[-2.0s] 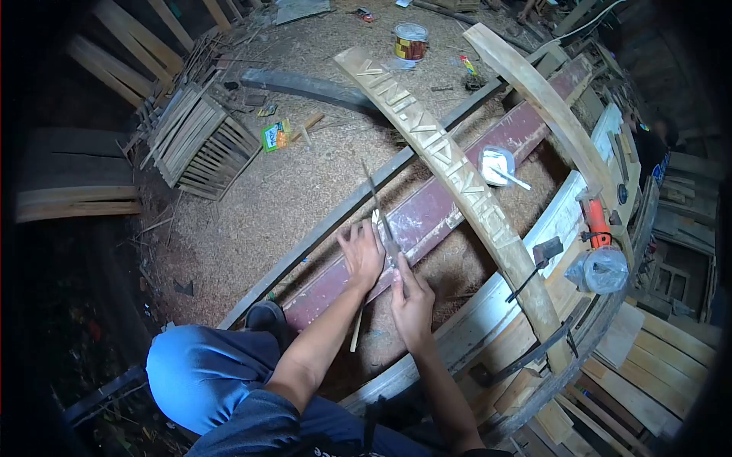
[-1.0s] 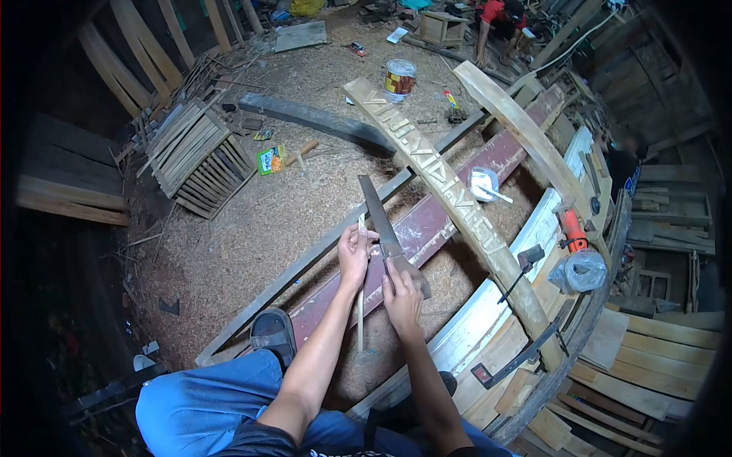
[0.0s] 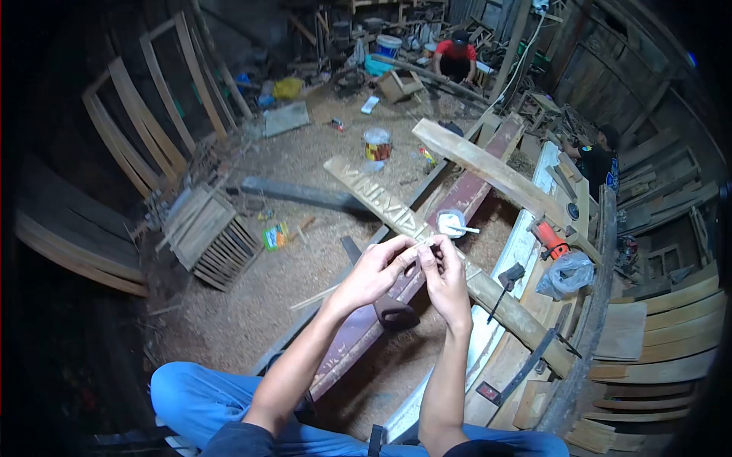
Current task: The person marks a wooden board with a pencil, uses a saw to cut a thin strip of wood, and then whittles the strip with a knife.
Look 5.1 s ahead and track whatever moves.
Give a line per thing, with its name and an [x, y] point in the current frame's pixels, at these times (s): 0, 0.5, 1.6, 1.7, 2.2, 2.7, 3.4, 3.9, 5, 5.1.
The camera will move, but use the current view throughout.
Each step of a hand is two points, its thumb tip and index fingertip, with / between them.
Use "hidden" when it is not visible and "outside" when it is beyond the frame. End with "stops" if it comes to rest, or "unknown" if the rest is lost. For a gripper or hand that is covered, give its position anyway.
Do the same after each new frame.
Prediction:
pale wooden strip with pointed tip: [357, 278] [321, 290] [355, 306] [357, 305] [354, 310] [391, 304] [378, 310] [365, 293] [404, 263] [395, 261]
thin wood sliver: hidden hidden hidden hidden hidden [400, 264] [417, 278] hidden [428, 246] [434, 247]
left hand: [418, 251]/[418, 253] [401, 254]/[410, 233] [401, 257]/[398, 261] [401, 256]/[399, 259] [402, 256]/[402, 263] [381, 236]/[381, 247] [391, 236]/[393, 253] [370, 217]/[380, 224] [411, 268]/[406, 261] [412, 271]/[409, 268]
right hand: [422, 245]/[421, 246] [420, 237]/[421, 237] [406, 252]/[406, 254] [411, 253]/[407, 257] [412, 248]/[407, 260] [417, 248]/[421, 266] [449, 251]/[450, 263] [394, 270]/[413, 232] [422, 252]/[418, 257] [428, 251]/[424, 254]

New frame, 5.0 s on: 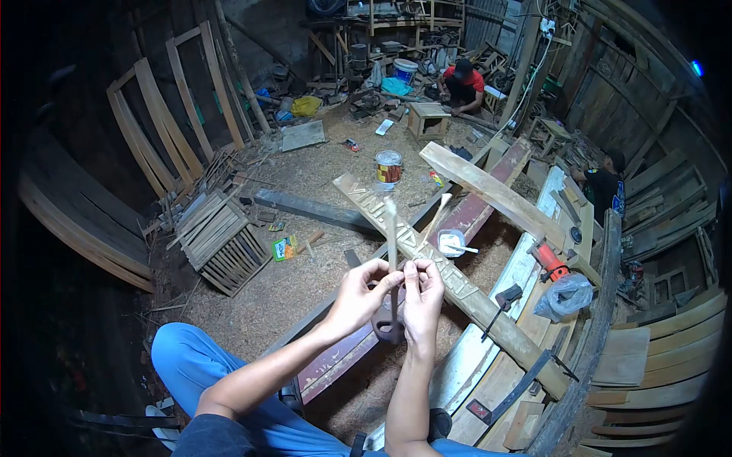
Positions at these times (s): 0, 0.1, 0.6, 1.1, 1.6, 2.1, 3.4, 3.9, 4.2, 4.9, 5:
pale wooden strip with pointed tip: [393, 268] [385, 266] [348, 267] [325, 253] [351, 230] [363, 215] [391, 317] [385, 311] [383, 310] [381, 314] [379, 315]
thin wood sliver: [416, 254] [422, 256] [466, 278] [352, 238] [416, 215] hidden hidden hidden hidden hidden hidden
left hand: [399, 273]/[396, 268] [399, 275]/[398, 274] [348, 231]/[352, 242] [313, 215]/[326, 222] [352, 247]/[366, 263] [360, 240]/[366, 248] [399, 301]/[399, 297] [398, 297]/[400, 303] [400, 291]/[398, 306] [399, 280]/[406, 295] [397, 279]/[406, 296]
right hand: [410, 259]/[407, 264] [416, 259]/[413, 262] [465, 266]/[463, 269] [353, 276]/[355, 258] [420, 262]/[419, 249] [439, 285]/[440, 278] [424, 259]/[424, 250] [426, 267]/[423, 263] [430, 271]/[429, 261] [414, 263]/[414, 261] [411, 265]/[412, 262]

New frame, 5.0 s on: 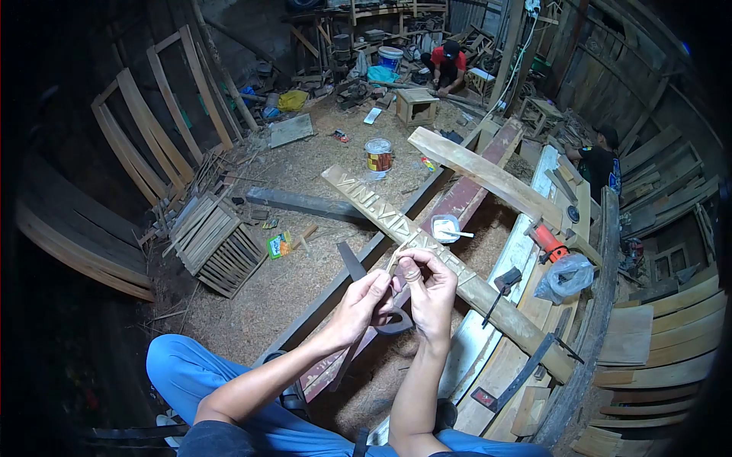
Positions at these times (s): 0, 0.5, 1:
pale wooden strip with pointed tip: [369, 311] [362, 306] [357, 287]
left hand: [385, 272]/[396, 288] [391, 278]/[391, 284] [388, 275]/[392, 251]

